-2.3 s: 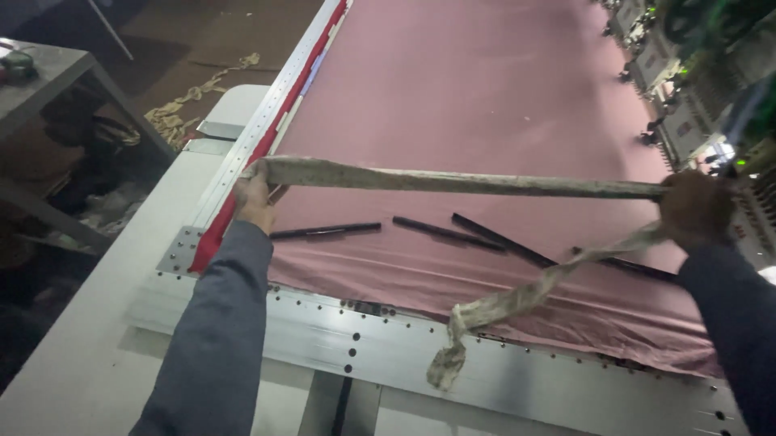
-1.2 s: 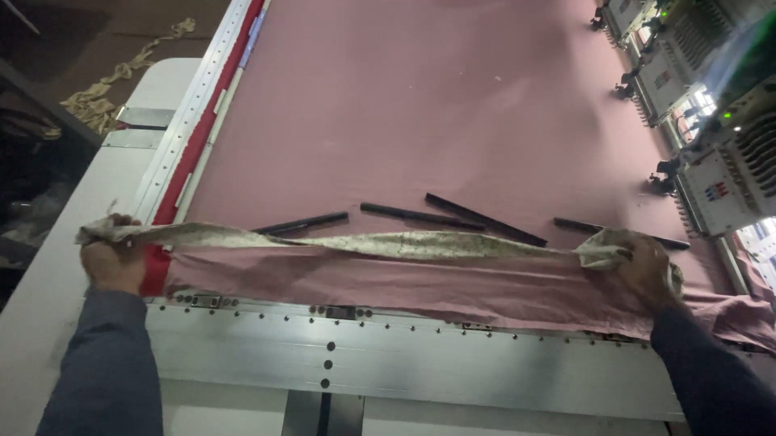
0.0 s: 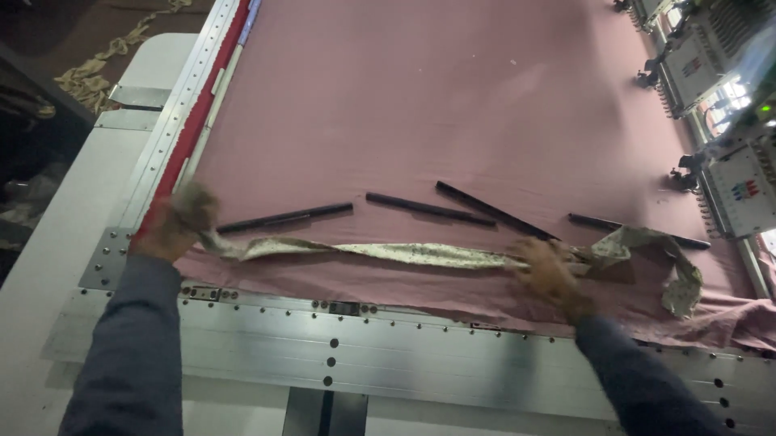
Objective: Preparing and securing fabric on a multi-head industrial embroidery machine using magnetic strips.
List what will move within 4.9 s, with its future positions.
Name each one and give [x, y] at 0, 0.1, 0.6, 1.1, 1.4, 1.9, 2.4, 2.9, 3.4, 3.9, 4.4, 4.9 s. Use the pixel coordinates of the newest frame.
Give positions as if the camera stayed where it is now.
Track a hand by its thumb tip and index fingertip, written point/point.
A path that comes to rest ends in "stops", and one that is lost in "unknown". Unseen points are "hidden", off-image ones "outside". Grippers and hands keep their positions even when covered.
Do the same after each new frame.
long speckled cream cloth strip: [467, 257] [467, 259] [475, 232] [482, 257] [482, 255] [472, 257] [471, 264] [475, 252] [472, 243] [460, 260] [453, 264] [447, 267]
left hand: [210, 212]/[210, 192] [241, 222]/[249, 209] [229, 218]/[236, 210] [228, 244]/[221, 213] [293, 229]/[296, 216] [322, 241]/[317, 231] [415, 256]/[420, 234] [371, 251]/[370, 248] [302, 232]/[297, 236] [226, 252]/[223, 257] [187, 230]/[184, 238] [177, 229]/[170, 233]
right hand: [508, 267]/[507, 249] [491, 273]/[487, 254] [551, 247]/[553, 232] [549, 264]/[546, 259] [547, 259]/[544, 256] [476, 261]/[474, 239] [479, 275]/[477, 262] [494, 261]/[498, 259] [540, 237]/[546, 246] [530, 256]/[531, 261] [501, 265]/[505, 266] [502, 268]/[510, 272]

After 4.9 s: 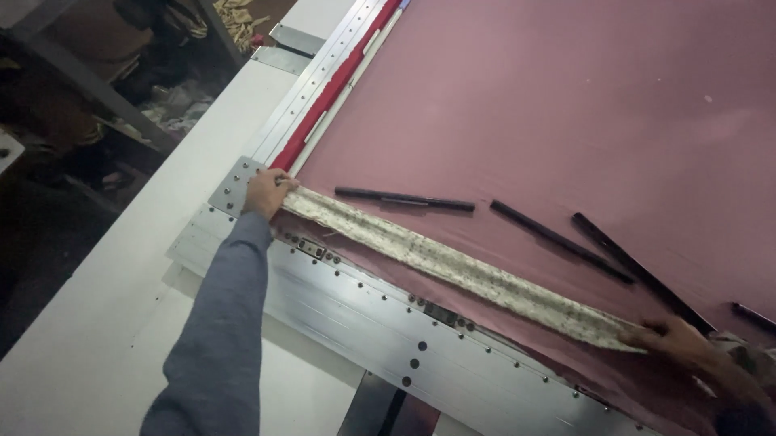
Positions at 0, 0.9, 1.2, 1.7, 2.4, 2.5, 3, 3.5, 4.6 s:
long speckled cream cloth strip: [564, 315] [598, 339] [580, 322] [575, 324] [582, 327] [578, 325] [609, 338] [593, 331] [589, 331]
left hand: [299, 180]/[292, 182] [366, 202]/[365, 185] [603, 351]/[618, 327] [622, 377]/[631, 346] [641, 384]/[647, 351] [642, 383]/[646, 352] [664, 386]/[669, 352] [664, 388]/[671, 355] [686, 370]/[669, 354]
right hand: [621, 337]/[628, 344] [663, 350]/[656, 341] [689, 352]/[671, 332] [736, 370]/[765, 376] outside outside outside outside outside

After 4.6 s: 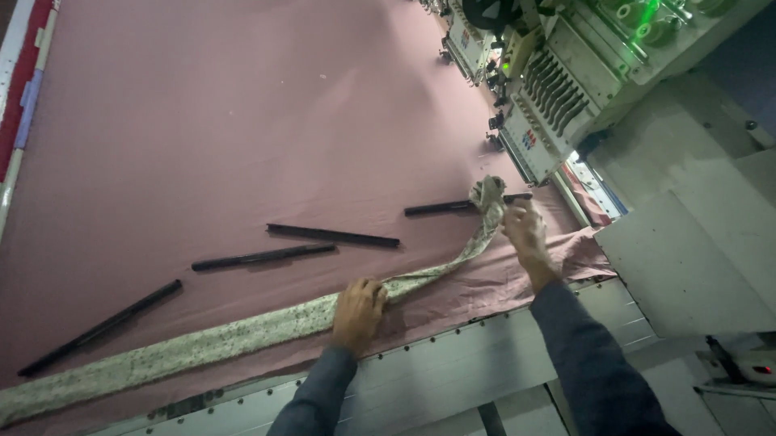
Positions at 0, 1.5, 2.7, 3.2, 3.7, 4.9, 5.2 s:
long speckled cream cloth strip: [318, 316] [318, 313] [323, 313] [322, 313] [325, 309] [360, 298] [343, 304]
left hand: [388, 291]/[383, 285] [395, 298]/[397, 276] [399, 299]/[397, 275] [404, 300]/[399, 275] [393, 313]/[426, 281] [567, 200]/[565, 191] [571, 183]/[574, 158]
right hand: [507, 210]/[517, 199] [540, 212]/[562, 196] [571, 258]/[578, 241] [579, 225]/[586, 223] [599, 240]/[603, 233] [545, 240]/[555, 235] [562, 229]/[570, 236]

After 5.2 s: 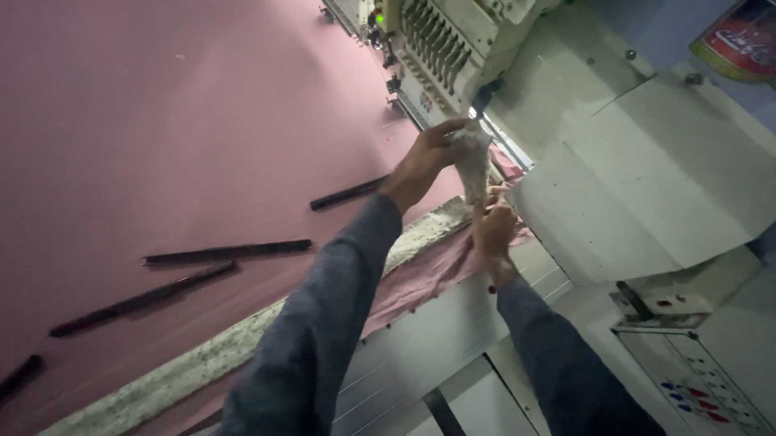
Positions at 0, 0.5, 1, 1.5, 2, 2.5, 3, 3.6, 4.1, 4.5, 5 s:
long speckled cream cloth strip: [257, 333] [242, 341] [235, 345] [238, 339] [240, 337] [240, 335] [232, 339] [244, 333] [252, 330] [251, 332] [256, 336]
left hand: [472, 148]/[472, 119] [395, 190]/[384, 145] [411, 163]/[407, 126] [395, 199]/[401, 187] [407, 172]/[410, 159] [409, 158]/[418, 145] [375, 248]/[380, 236] [358, 250]/[365, 233] [372, 242]/[366, 240] [369, 260]/[350, 247] [428, 323]/[436, 283]
right hand: [479, 192]/[488, 197] [480, 199]/[489, 196] [461, 205]/[462, 183] [482, 197]/[497, 186] [483, 199]/[480, 178] [440, 198]/[457, 171] [498, 196]/[498, 178] [491, 194]/[497, 181] [498, 189]/[491, 189] [513, 199]/[511, 209] [459, 199]/[448, 178]

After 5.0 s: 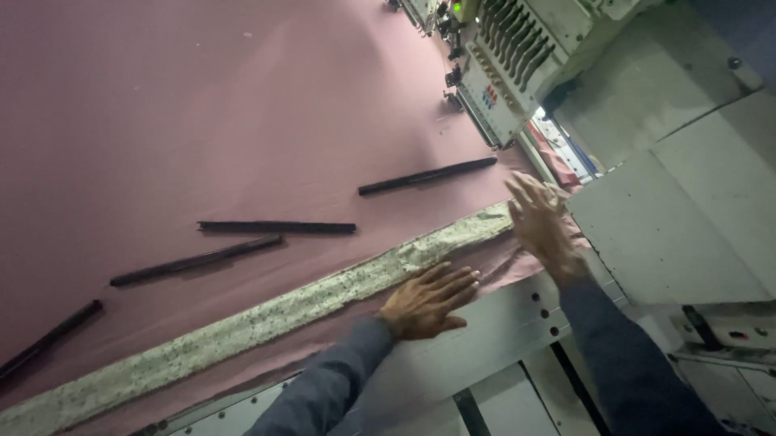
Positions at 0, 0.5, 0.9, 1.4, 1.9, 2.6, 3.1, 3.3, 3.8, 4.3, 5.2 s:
black magnetic strip: [428, 176] [430, 193] [460, 239] [466, 232] [474, 229] [503, 204] [511, 185] [511, 182] [513, 190] [508, 204] [523, 197]
left hand: [467, 325]/[478, 286] [466, 336]/[472, 292] [466, 331]/[475, 296] [416, 259]/[413, 247] [420, 259]/[408, 250] [474, 229]/[454, 191] [474, 224]/[460, 189] [472, 221]/[458, 186] [469, 223]/[448, 186] [472, 224]/[442, 186] [470, 226]/[441, 189]
right hand: [509, 203]/[501, 180] [436, 200]/[433, 189] [468, 241]/[459, 233] [475, 236]/[465, 227] [485, 233]/[474, 222] [496, 234]/[478, 225] [493, 223]/[476, 217] [497, 222]/[477, 216] [496, 234]/[477, 223] [492, 235]/[477, 223] [480, 194]/[492, 212]

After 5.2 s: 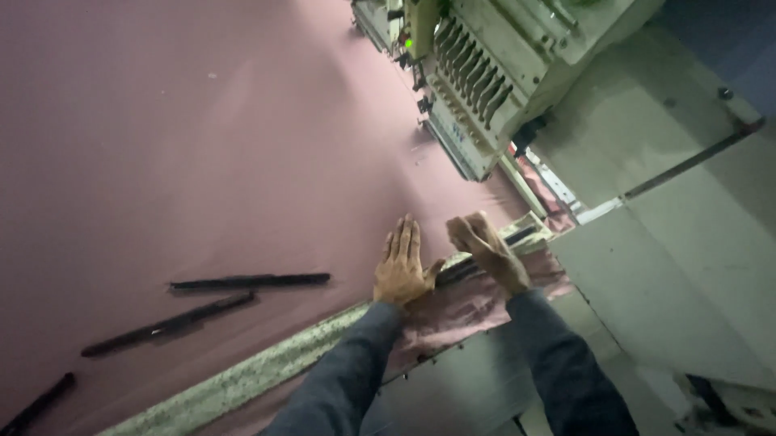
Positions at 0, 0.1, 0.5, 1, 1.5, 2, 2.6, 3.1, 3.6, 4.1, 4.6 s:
long speckled cream cloth strip: [272, 363] [272, 363] [272, 363] [272, 363] [272, 363] [272, 363] [272, 363] [272, 363] [205, 392] [179, 413] outside
black magnetic strip: [480, 257] [484, 259] [479, 262] [477, 266] [448, 292] outside outside hidden hidden hidden hidden
black magnetic strip: [34, 409] [34, 409] [34, 409] [34, 409] [34, 409] [34, 409] [34, 409] [34, 409] [52, 404] outside outside
left hand: [447, 263]/[415, 225] [446, 263]/[415, 224] [436, 261]/[412, 221] [437, 257]/[406, 222] [358, 342]/[352, 306] outside outside outside outside outside outside
right hand: [444, 242]/[462, 257] [448, 243]/[466, 263] [430, 209]/[440, 227] [457, 214]/[463, 215] [444, 250]/[442, 223] [263, 316]/[228, 313] [194, 367]/[190, 364] [137, 386]/[132, 365] outside/[0, 431] outside outside

